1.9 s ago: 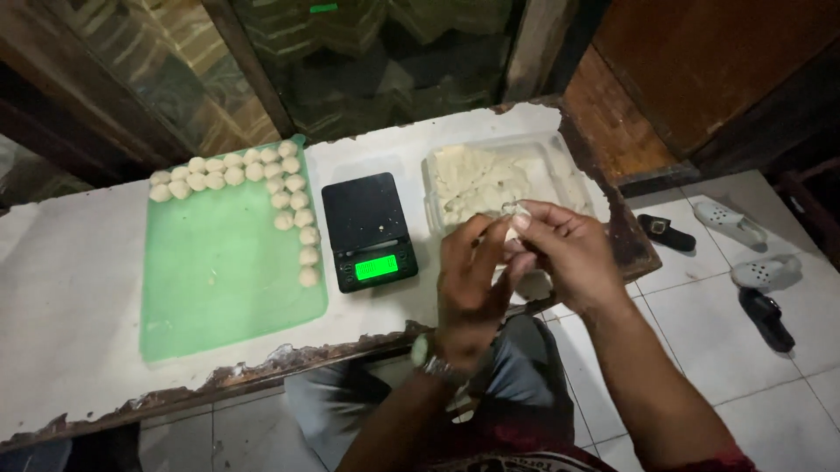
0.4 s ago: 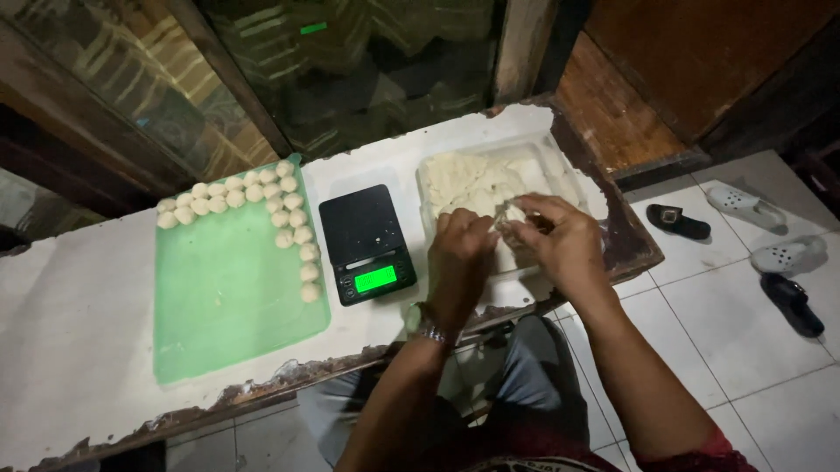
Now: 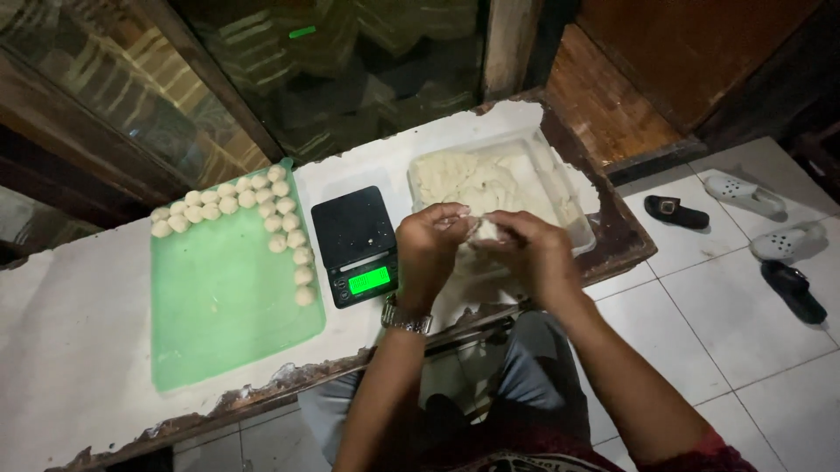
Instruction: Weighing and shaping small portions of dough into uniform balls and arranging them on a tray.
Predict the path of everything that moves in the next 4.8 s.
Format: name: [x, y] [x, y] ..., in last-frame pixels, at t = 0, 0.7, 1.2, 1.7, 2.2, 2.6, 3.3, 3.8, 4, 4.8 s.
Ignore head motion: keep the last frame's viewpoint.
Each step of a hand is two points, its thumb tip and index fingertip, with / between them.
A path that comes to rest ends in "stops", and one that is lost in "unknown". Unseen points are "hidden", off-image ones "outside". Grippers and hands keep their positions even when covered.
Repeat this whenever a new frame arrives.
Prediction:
small dough ball: [483, 231] [483, 222] [490, 225] [484, 237] [476, 261] [473, 276] [460, 302] [459, 300] [460, 298] [456, 304]
left hand: [472, 221]/[467, 210] [475, 230]/[467, 219] [482, 240]/[476, 222] [479, 254]/[476, 240] [467, 285]/[471, 257] [469, 300]/[460, 277] [457, 296]/[457, 283] [462, 295]/[454, 282] [459, 295]/[450, 284] [467, 328]/[447, 297]
right hand: [484, 253]/[488, 221] [482, 228]/[496, 212] [492, 221]/[493, 208] [479, 240]/[481, 225] [481, 262]/[482, 249] [478, 257]/[468, 270] [459, 284]/[473, 294] [470, 291]/[465, 292] [475, 293]/[468, 285] [466, 299]/[472, 304]

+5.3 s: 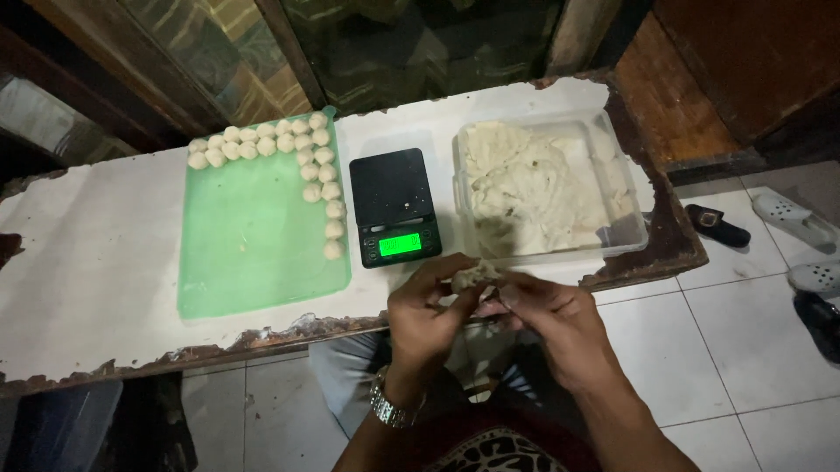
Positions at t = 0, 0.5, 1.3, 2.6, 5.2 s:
small dough ball: [474, 277] [482, 275] [456, 282] [466, 282] hidden
left hand: [480, 286]/[472, 265] [489, 294]/[480, 261] [466, 290]/[469, 273] [472, 293]/[468, 263] [452, 310]/[440, 286]
right hand: [505, 292]/[489, 300] [508, 295]/[491, 293] [520, 329]/[513, 319] [493, 318]/[491, 301] [393, 323]/[372, 272]

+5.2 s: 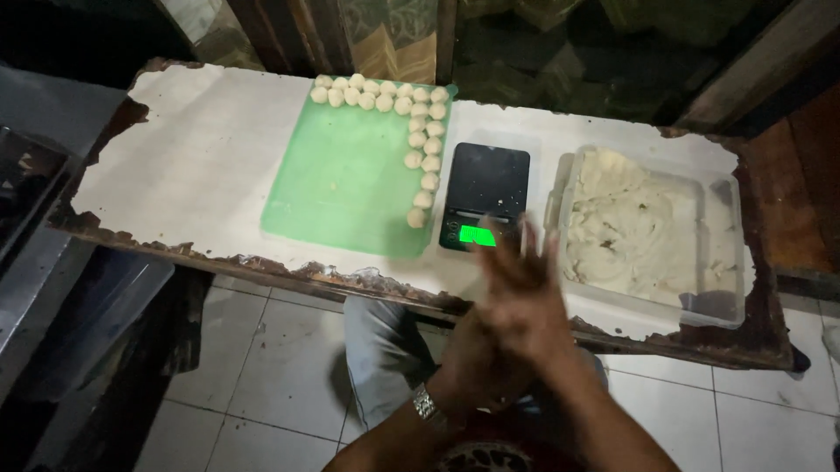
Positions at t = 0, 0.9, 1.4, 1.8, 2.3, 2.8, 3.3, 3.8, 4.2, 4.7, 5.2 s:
small dough ball: hidden [491, 311] [493, 250] [493, 211] [494, 172] [499, 179] [499, 179] [499, 179] [499, 179] [490, 183] [487, 186]
left hand: [540, 312]/[531, 285] [499, 280]/[495, 237] [542, 331]/[547, 313] [501, 263]/[503, 244] [506, 180]/[510, 162] [500, 168]/[497, 144] [485, 273]/[489, 269] [491, 274]/[490, 276] [486, 205]/[488, 188] [492, 195]/[495, 175] [486, 200]/[496, 174]
right hand: [474, 304]/[471, 249] [529, 298]/[517, 273] [539, 285]/[558, 230] [680, 251]/[697, 234] [698, 247]/[703, 234] [695, 250]/[702, 234] [677, 244]/[678, 246] [660, 240]/[675, 235] [584, 170]/[602, 171] [530, 167]/[532, 160] [522, 175]/[526, 160]

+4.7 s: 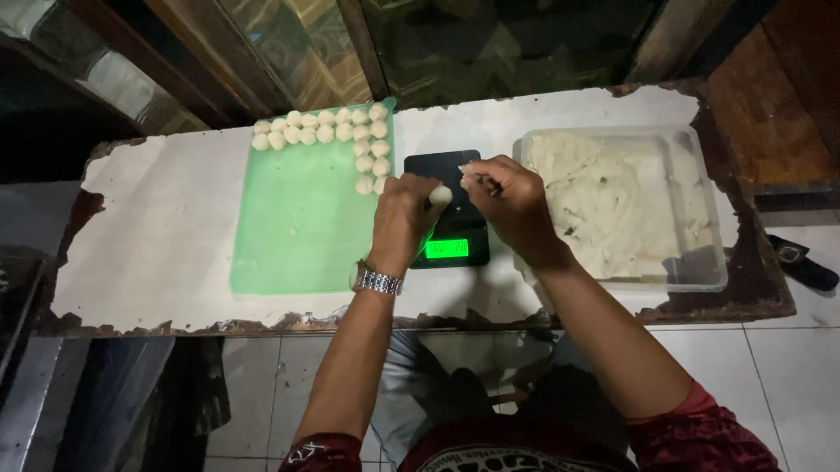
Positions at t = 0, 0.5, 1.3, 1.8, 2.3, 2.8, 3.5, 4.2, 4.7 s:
small dough ball: [441, 195] [441, 197] [447, 187] [451, 198] [451, 195] [437, 193] [441, 198] [426, 186] [433, 169]
left hand: [447, 206]/[445, 185] [445, 210]/[447, 182] [444, 193]/[445, 169] [455, 202]/[450, 183] [459, 216]/[454, 180] [449, 198]/[447, 182] [452, 203]/[452, 194] [437, 187]/[435, 170] [437, 176]/[446, 156]
right hand: [466, 178]/[466, 171] [462, 186]/[461, 171] [458, 196]/[459, 177] [461, 203]/[462, 187] [470, 187]/[464, 185] [458, 207]/[461, 181] [454, 210]/[466, 196] [490, 176]/[495, 167] [496, 168]/[504, 161]

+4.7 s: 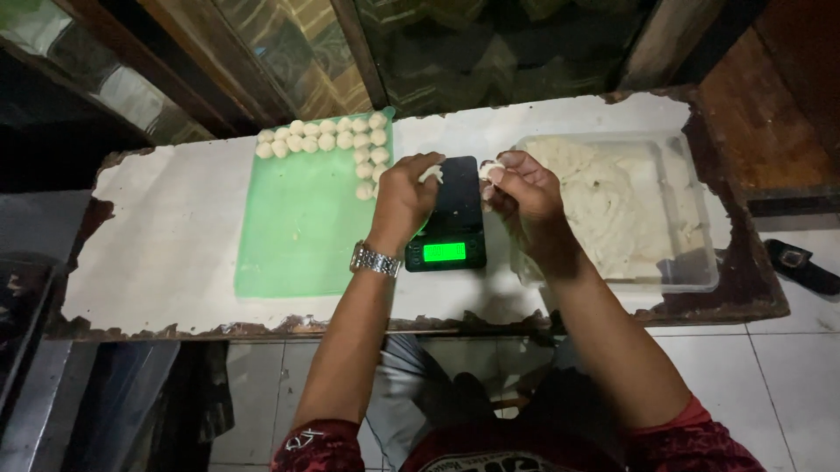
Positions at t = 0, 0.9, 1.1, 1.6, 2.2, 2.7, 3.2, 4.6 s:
small dough ball: [430, 174] [439, 181] [441, 186] stops
small scrap of dough: [490, 169] [493, 168] [492, 168] [493, 168] [555, 180] [616, 221] [580, 220] hidden
left hand: [434, 180]/[444, 161] [450, 185]/[449, 159] [455, 190]/[448, 178] [436, 186]/[429, 157] [452, 313]/[455, 311] [450, 318]/[455, 306] [452, 313]/[461, 307] [449, 304]/[448, 303]
right hand: [491, 172]/[499, 165] [493, 170]/[500, 164] [493, 171]/[500, 163] [494, 169]/[501, 161] [552, 189]/[575, 172] [615, 227]/[626, 213] [581, 225]/[590, 212] [662, 244]/[670, 225]

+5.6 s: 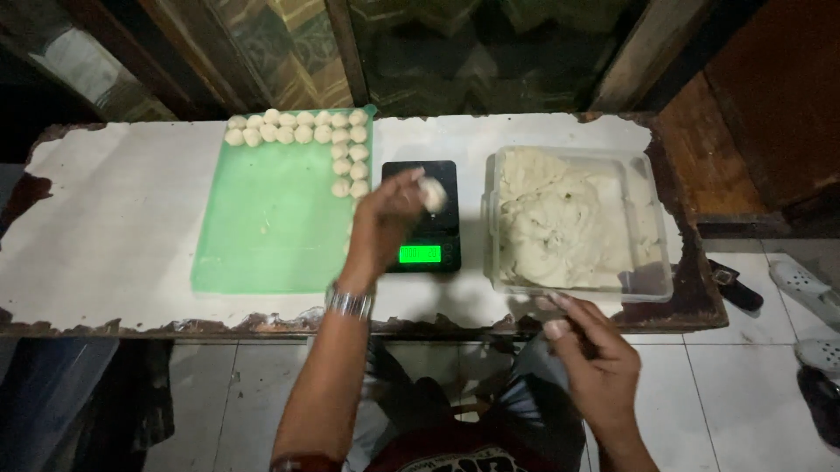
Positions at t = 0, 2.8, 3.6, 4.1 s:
small dough ball: [432, 194] hidden [443, 311] hidden
left hand: [416, 200]/[422, 192] [414, 297]/[431, 265] [406, 295]/[398, 252] [406, 320]/[423, 299]
right hand: [551, 326]/[555, 297] [393, 316]/[384, 258] [441, 293]/[427, 281] [397, 326]/[385, 276]

